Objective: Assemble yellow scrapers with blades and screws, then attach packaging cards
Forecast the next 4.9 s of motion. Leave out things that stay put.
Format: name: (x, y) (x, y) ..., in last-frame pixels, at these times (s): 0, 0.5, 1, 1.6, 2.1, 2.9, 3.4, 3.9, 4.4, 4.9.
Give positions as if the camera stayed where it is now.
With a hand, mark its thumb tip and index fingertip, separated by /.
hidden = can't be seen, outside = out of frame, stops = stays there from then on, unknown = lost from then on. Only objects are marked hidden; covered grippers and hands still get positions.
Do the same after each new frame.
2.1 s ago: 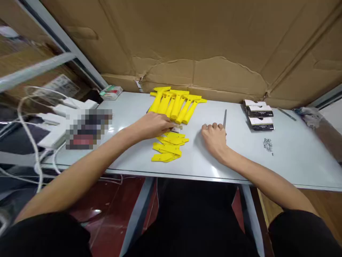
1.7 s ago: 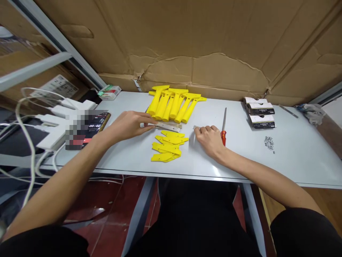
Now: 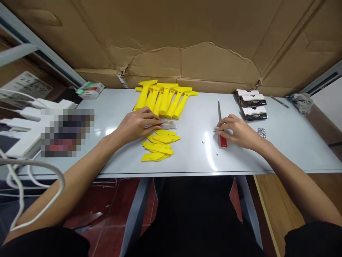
yellow scraper handle: hidden hidden hidden hidden hidden hidden hidden hidden (185, 106) (193, 124)
left hand: (161, 127)/(163, 124) (156, 122)/(167, 113) (205, 139)/(204, 144) (221, 125)/(217, 128) (220, 123)/(218, 125) (215, 125)/(223, 130) (192, 98)/(193, 101) (174, 100)/(165, 92) (181, 120)/(184, 106) (173, 120)/(192, 118)
right hand: (219, 131)/(217, 133) (218, 127)/(218, 130) (230, 134)/(223, 135) (221, 153)/(216, 154) (228, 145)/(226, 147) (257, 119)/(252, 122) (240, 134)/(239, 135) (249, 130)/(246, 132) (230, 112)/(228, 112) (222, 115)/(219, 105)

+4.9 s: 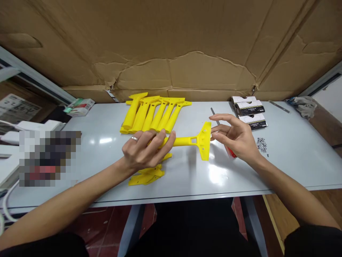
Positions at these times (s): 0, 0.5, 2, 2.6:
yellow scraper handle: (184, 141) (196, 138) (197, 147) (220, 149)
yellow scraper handle: (132, 111) (132, 110) (140, 98) (121, 108)
left hand: (162, 139)/(182, 136) (144, 109)/(132, 102) (131, 104)/(135, 98) (126, 111)/(122, 102)
right hand: (214, 134)/(211, 120) (216, 130)/(219, 118) (217, 132)/(220, 120) (224, 123)/(229, 120)

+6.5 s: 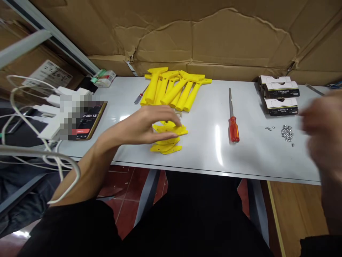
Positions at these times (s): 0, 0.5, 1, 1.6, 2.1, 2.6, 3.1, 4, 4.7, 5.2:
yellow scraper handle: (176, 89) (176, 89) (176, 89) (176, 89) (176, 89) (177, 86) (203, 106) (203, 115) (213, 143) (211, 142)
yellow cover plate: (175, 131) (205, 112) (203, 123) (208, 114) (217, 121) (209, 122) (225, 119) (236, 108) (234, 107) (233, 108)
red-handled screwdriver: (232, 117) (232, 117) (232, 117) (232, 117) (232, 117) (232, 117) (232, 117) (248, 106) stops
left hand: (176, 139)/(178, 132) (216, 117)/(212, 118) (214, 128)/(215, 128) (215, 122)/(211, 126) (221, 125)/(223, 125) (183, 88)/(179, 80) (201, 109)/(207, 97) (204, 119)/(207, 109) (215, 130)/(211, 126) (170, 116)/(169, 114)

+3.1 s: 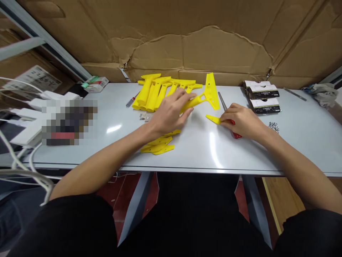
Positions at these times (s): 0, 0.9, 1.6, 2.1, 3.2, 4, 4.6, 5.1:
yellow scraper handle: (192, 103) (193, 110) (204, 139) (202, 138) (202, 138) (202, 138) (202, 139) (198, 116)
yellow cover plate: (216, 120) (226, 110) (224, 108) (222, 108) (219, 106) stops
metal scraper blade: hidden hidden hidden (165, 116) (210, 111) (209, 110) (220, 110) (227, 105)
red-handled screwdriver: (228, 116) (235, 104) stops
left hand: (191, 108)/(196, 96) (194, 117)/(196, 106) (206, 127)/(203, 125) (162, 118)/(161, 116) (200, 113)/(197, 106) (195, 111)/(194, 106) (210, 137)/(208, 119) (196, 121)/(204, 110)
right hand: (222, 122)/(220, 122) (236, 112)/(232, 109) (228, 108)/(223, 108) (227, 110)/(222, 110) (223, 111)/(224, 106) (224, 113)/(226, 110) (224, 115)/(224, 101) (228, 115)/(229, 111)

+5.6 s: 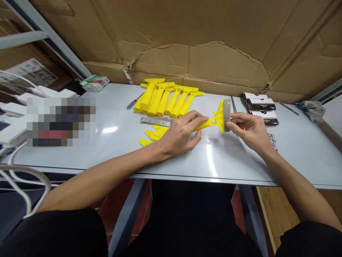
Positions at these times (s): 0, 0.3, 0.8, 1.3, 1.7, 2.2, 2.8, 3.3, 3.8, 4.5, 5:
yellow scraper handle: (202, 125) (200, 125) (187, 132) (186, 132) (175, 117) (184, 117) (204, 124) (206, 124) (205, 122) (184, 126) (183, 137)
yellow cover plate: (223, 116) (223, 116) (223, 116) (223, 116) (222, 116) (221, 123) (227, 122) (224, 122) (223, 120) (215, 134) (216, 151)
metal scraper blade: (227, 115) (226, 119) (212, 130) (209, 130) (197, 107) (212, 101) (221, 120) (228, 122) (228, 121) (219, 134) (221, 151)
left hand: (199, 130)/(210, 121) (204, 129)/(209, 120) (214, 130)/(205, 126) (217, 130)/(203, 129) (202, 107)/(194, 106) (214, 103)/(205, 99) (223, 123)/(220, 118) (227, 127)/(222, 126) (226, 126)/(221, 119) (203, 137)/(219, 133) (204, 153)/(216, 161)
right hand: (226, 124)/(225, 118) (224, 128)/(225, 132) (213, 139)/(215, 144) (210, 143)/(207, 135) (228, 119)/(224, 115) (222, 129)/(220, 123) (226, 124)/(226, 121) (224, 122)/(228, 121) (229, 122)/(226, 121) (281, 147)/(286, 142) (278, 151)/(276, 149)

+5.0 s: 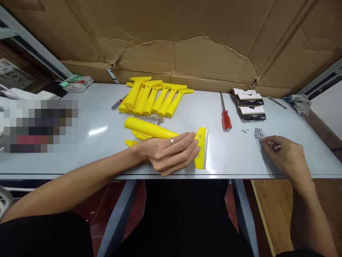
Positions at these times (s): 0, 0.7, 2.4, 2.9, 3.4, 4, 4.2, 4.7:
yellow scraper handle: (166, 135) (161, 127) hidden (164, 122) (165, 121) (169, 123) (170, 123) (171, 125)
yellow cover plate: (201, 148) (194, 134) hidden (195, 147) (191, 141) (191, 138) (191, 136) (189, 118)
metal scraper blade: (206, 148) (202, 134) hidden (201, 149) (199, 144) (199, 141) (198, 138) (194, 118)
left hand: (190, 150)/(201, 157) (181, 142)/(192, 145) unknown
right hand: (265, 145)/(263, 143) (207, 147)/(208, 142) (205, 128)/(203, 122) (203, 133)/(197, 129) (207, 136)/(193, 125) (206, 133)/(194, 124) (204, 132)/(193, 124) (200, 130)/(193, 122)

